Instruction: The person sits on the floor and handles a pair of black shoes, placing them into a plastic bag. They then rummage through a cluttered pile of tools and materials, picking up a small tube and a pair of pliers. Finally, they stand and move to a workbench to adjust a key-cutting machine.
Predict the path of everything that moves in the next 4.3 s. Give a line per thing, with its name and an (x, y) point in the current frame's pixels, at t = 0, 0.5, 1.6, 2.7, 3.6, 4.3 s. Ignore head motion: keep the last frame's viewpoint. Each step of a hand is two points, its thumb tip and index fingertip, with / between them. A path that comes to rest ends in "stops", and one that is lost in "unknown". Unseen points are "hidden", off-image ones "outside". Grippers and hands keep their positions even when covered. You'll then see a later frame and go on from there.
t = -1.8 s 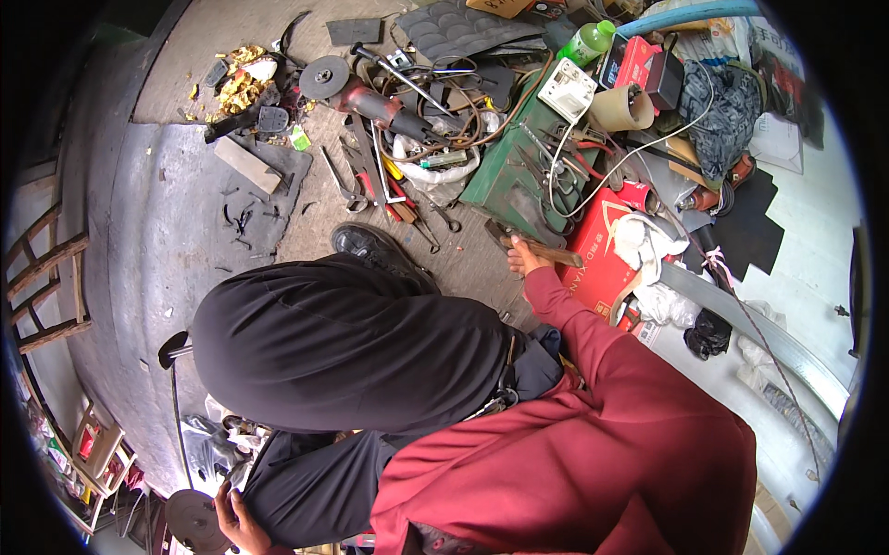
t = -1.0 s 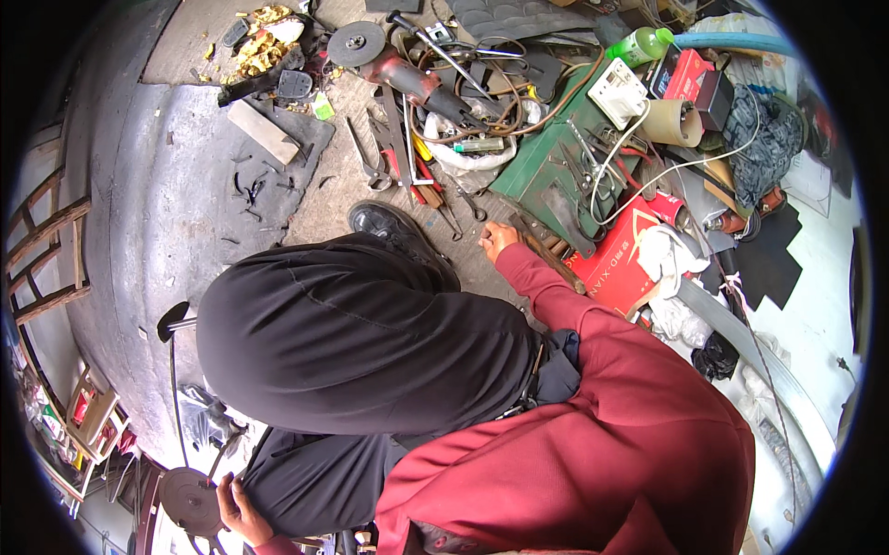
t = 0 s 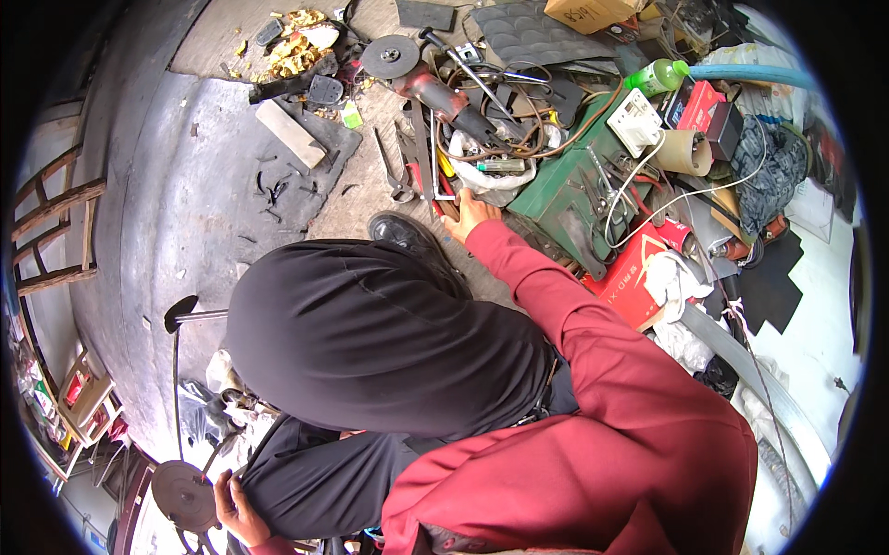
silver T-handle wrench: (435, 157) (435, 157) (435, 146) (484, 79) stops
left hand: (232, 482)/(230, 472) (233, 484)/(229, 474) (234, 484)/(230, 473) (236, 485)/(233, 475) (234, 486)/(231, 475) outside/(176, 517)
right hand: (445, 218)/(463, 197) (464, 212)/(478, 198) (435, 190)/(453, 182) (503, 111)/(513, 107) (550, 91)/(553, 88) (259, 490)/(237, 487)

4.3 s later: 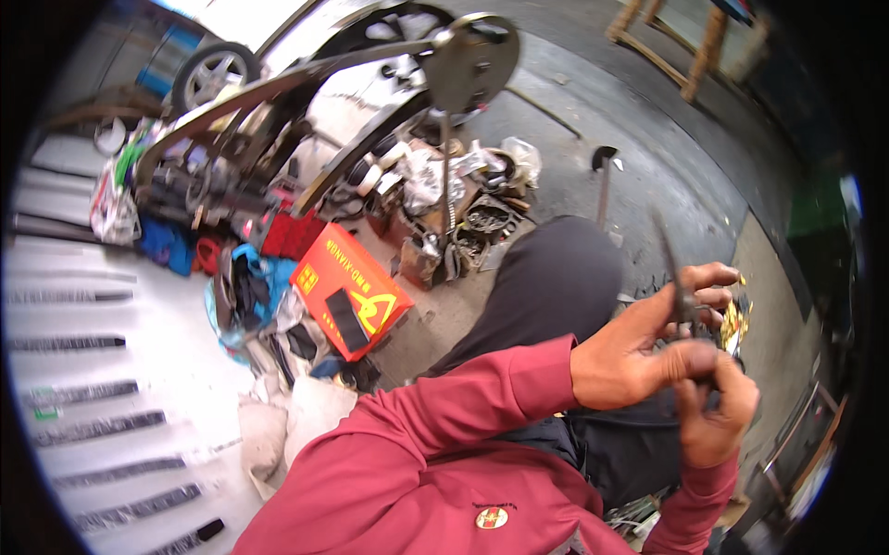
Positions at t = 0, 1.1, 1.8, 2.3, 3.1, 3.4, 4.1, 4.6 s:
silver T-handle wrench: (673, 437) (673, 437) (673, 437) (677, 432) (725, 394) (709, 323) hidden hidden
long chrome wrench with black head: (679, 428) (679, 428) (679, 428) (681, 426) (694, 390) (685, 405) (681, 414) (631, 424)
left hand: (719, 355)/(729, 271) (324, 233)/(326, 238) (490, 189)/(484, 175) (519, 179)/(507, 160) (702, 349)/(710, 360) (680, 339)/(676, 337) (648, 352)/(654, 345) (553, 168)/(552, 161)
right hand: (686, 378)/(696, 359) (712, 455)/(713, 450) (662, 451)/(661, 452) (659, 438)/(660, 444) (706, 416)/(694, 408) (693, 402)/(689, 389) (679, 403)/(676, 401) (617, 432)/(623, 430)

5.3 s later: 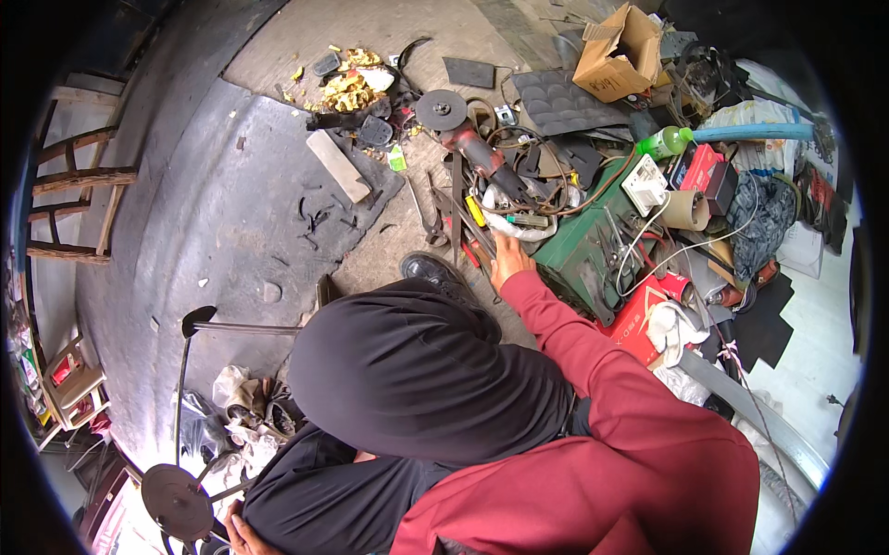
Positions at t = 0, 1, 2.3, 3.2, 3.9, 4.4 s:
red-handled combination pliers: (474, 236) (474, 236) (527, 257) hidden hidden (482, 297)
wooden-handled file: hidden (477, 239) (477, 239) (467, 225) (476, 259) (473, 252)
right hand: (494, 258)/(496, 231) (510, 268)/(519, 261) (510, 193)/(510, 189) (472, 241)/(487, 233) (485, 261)/(493, 250) (470, 254)/(476, 264)

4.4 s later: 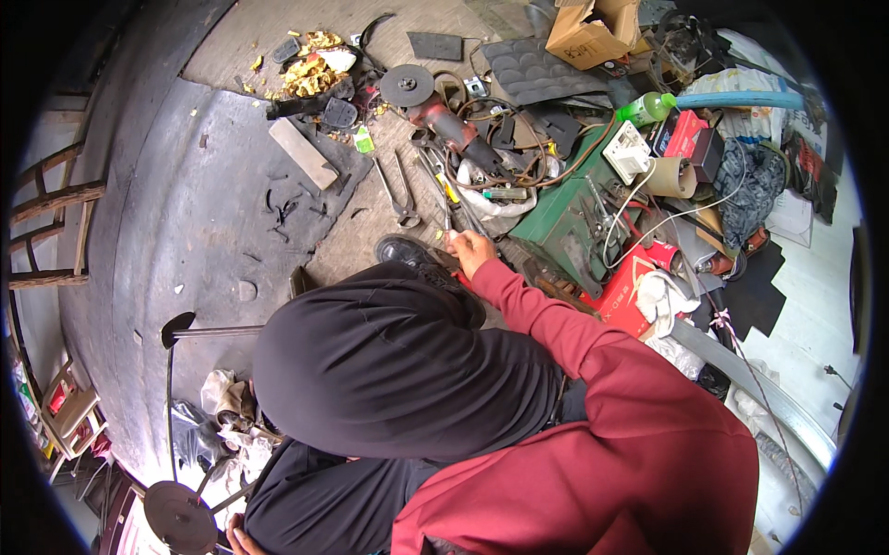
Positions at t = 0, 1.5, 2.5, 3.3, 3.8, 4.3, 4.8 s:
wooden-handled file: (450, 230) (570, 310) (555, 292) (543, 285) stops
left hand: (238, 529)/(240, 516) (218, 502)/(210, 483) (209, 500)/(203, 478) (217, 522)/(212, 497) (217, 523)/(209, 498) (222, 527)/(215, 502) (223, 529)/(218, 505)
right hand: (447, 233)/(454, 242) (551, 344)/(552, 334) (522, 327)/(534, 307) (525, 289)/(518, 300) (531, 285)/(516, 289) (535, 289)/(523, 292) (501, 304)/(498, 301)

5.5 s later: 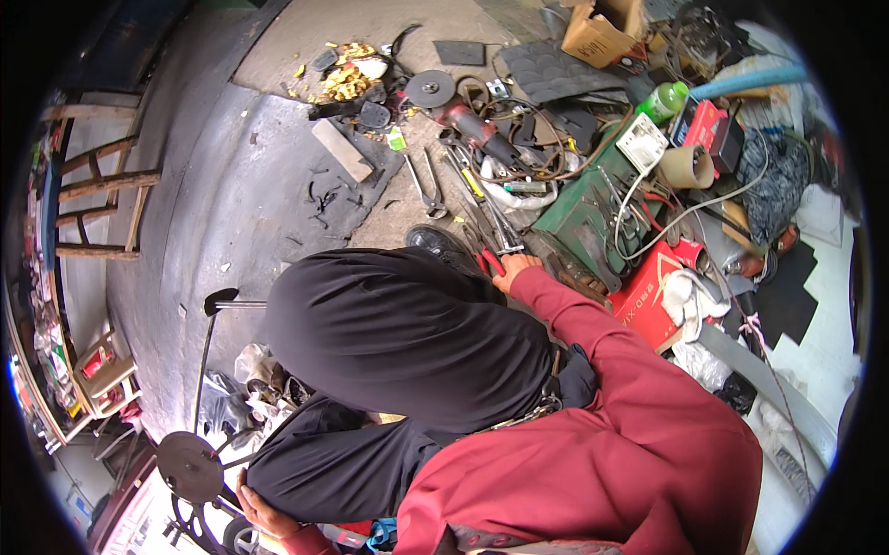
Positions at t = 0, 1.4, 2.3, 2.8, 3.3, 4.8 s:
red-handled combination pliers: (482, 254) (419, 189) (446, 185) (478, 194) (433, 177) (399, 244)
left hand: (242, 490)/(242, 469) (266, 507)/(266, 491) (269, 512)/(269, 493) (271, 512)/(270, 494) (264, 508)/(264, 493) (266, 490)/(256, 485)
right hand: (499, 275)/(508, 268) (442, 202)/(443, 177) (477, 167)/(465, 164) (498, 185)/(491, 188) (460, 176)/(458, 168) (374, 200)/(387, 176)

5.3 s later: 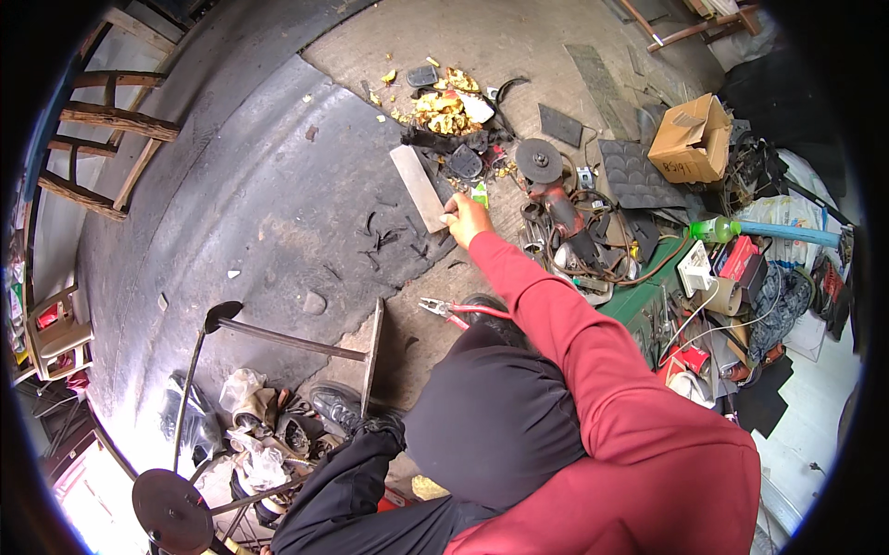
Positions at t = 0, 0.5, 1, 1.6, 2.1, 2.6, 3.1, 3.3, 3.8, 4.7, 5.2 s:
red-handled combination pliers: (454, 311) (454, 311) (454, 311) (454, 311) (454, 311) (454, 311) (454, 311) (454, 311) (454, 311) (323, 291) (278, 324)
gray rectangular sharpening stone: (418, 187) (416, 183) (522, 273) (543, 269) (540, 269) (560, 264) (594, 226) (595, 215) (596, 212) hidden hidden
left hand: outside outside/(262, 552) outside/(261, 552) outside/(258, 542) outside/(252, 538) outside/(256, 537) outside/(267, 550) outside/(269, 552) outside/(274, 554) outside (272, 545)/(267, 530)
right hand: (443, 218)/(449, 208) (423, 218)/(440, 197) (518, 317)/(536, 309) (542, 309)/(555, 294) (537, 304)/(556, 277) (554, 302)/(575, 275) (603, 250)/(612, 226) (607, 242)/(615, 224) (504, 297)/(501, 274) (484, 209)/(454, 187) (420, 291)/(396, 272)

